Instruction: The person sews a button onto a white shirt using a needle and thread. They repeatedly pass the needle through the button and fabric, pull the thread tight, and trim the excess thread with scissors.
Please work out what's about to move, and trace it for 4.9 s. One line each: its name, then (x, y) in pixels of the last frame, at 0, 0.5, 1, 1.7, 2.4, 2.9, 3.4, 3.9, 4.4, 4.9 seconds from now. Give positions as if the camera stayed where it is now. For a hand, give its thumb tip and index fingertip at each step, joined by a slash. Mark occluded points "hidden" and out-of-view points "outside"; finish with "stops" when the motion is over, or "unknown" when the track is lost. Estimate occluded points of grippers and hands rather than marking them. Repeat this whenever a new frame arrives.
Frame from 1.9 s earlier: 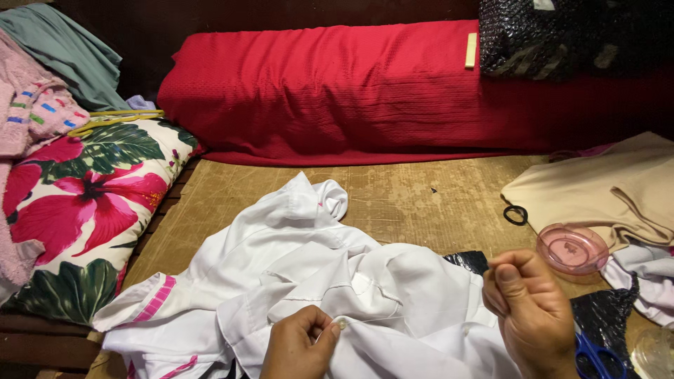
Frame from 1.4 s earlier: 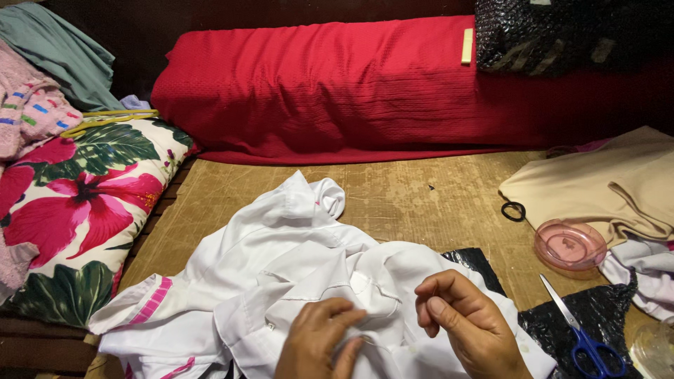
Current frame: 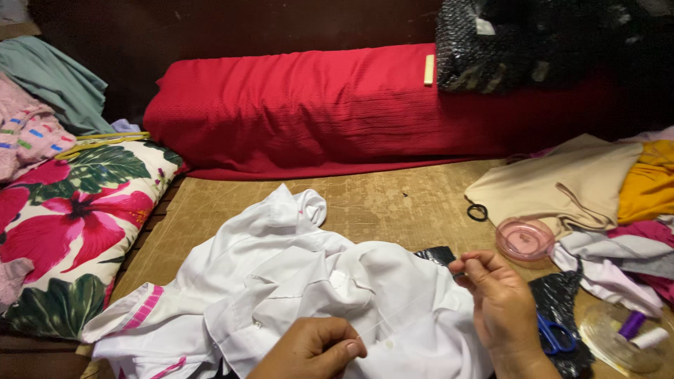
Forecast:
blue-handled scissors: (546, 326) (546, 326) (520, 318) (508, 333) (430, 361) (389, 371) (375, 370) (359, 370) (354, 370) (389, 376)
sewing needle with white thread: (453, 267) (377, 317) (382, 304) (366, 310) (342, 302) (326, 305) (328, 310) (336, 314) (338, 314) (316, 295)
left hand: (358, 348)/(358, 358) (375, 316)/(372, 317) (382, 305)/(378, 308) (366, 311)/(366, 313) (338, 306)/(337, 304) (324, 306)/(324, 309) (326, 313)/(322, 315) (331, 316)/(329, 316) (333, 315)/(332, 320) (303, 287)/(314, 289)
right hand: (472, 262)/(464, 259) (473, 307)/(474, 296) (515, 331)/(527, 321) (511, 346)/(515, 336) (445, 377)/(432, 347) outside/(405, 356) (410, 374)/(396, 349) outside/(375, 348) outside/(370, 348) outside/(405, 357)

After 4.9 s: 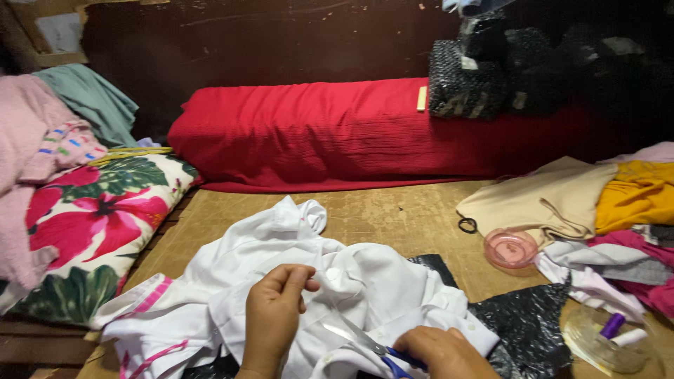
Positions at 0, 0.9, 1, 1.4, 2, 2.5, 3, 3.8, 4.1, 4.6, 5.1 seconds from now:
blue-handled scissors: (380, 351) (479, 295) stops
sewing needle with white thread: (317, 279) (366, 297) (363, 296) (358, 299) (357, 302) (361, 303) (368, 305) (363, 303) (367, 298) (359, 308) (362, 309)
left hand: (305, 270)/(316, 274) (351, 293)/(363, 300) (349, 293)/(361, 302) (344, 294)/(354, 303) (341, 296)/(354, 304) (342, 299)/(348, 302) (362, 307)/(364, 302) (355, 308)/(355, 305) (351, 305)/(351, 303) (352, 305)/(351, 303) (359, 306)/(363, 315)
right hand: (404, 371)/(401, 350) (424, 317)/(424, 312) (395, 319)/(394, 318) (374, 313)/(369, 310) (364, 317)/(360, 302) (373, 303)/(373, 312) (377, 300)/(377, 314) (370, 305)/(370, 310) (379, 295)/(383, 300) (364, 315)/(366, 312) (366, 312)/(371, 318)

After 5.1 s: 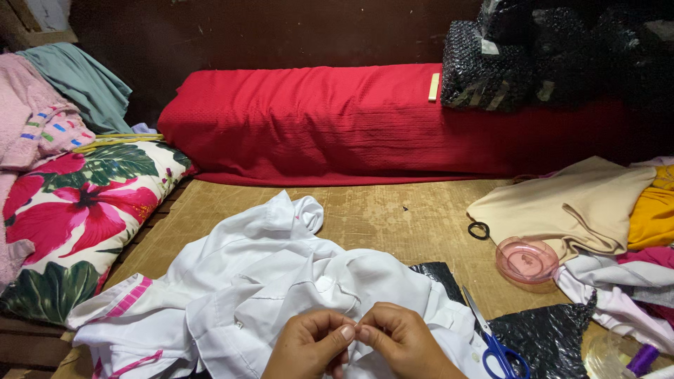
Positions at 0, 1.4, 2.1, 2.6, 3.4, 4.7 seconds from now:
sewing needle with white thread: (355, 328) (358, 328) (357, 320) (356, 323) (353, 312) (368, 338)
left hand: (351, 326)/(355, 336) (349, 331)/(347, 331) (350, 329)/(352, 333) (346, 325)/(349, 328) (348, 330)/(349, 293) (345, 369)/(350, 357)
right hand: (359, 332)/(365, 338) (364, 330)/(373, 343) (366, 320)/(365, 325) (362, 327)/(370, 328) (369, 323)/(360, 314) (374, 341)/(373, 335)

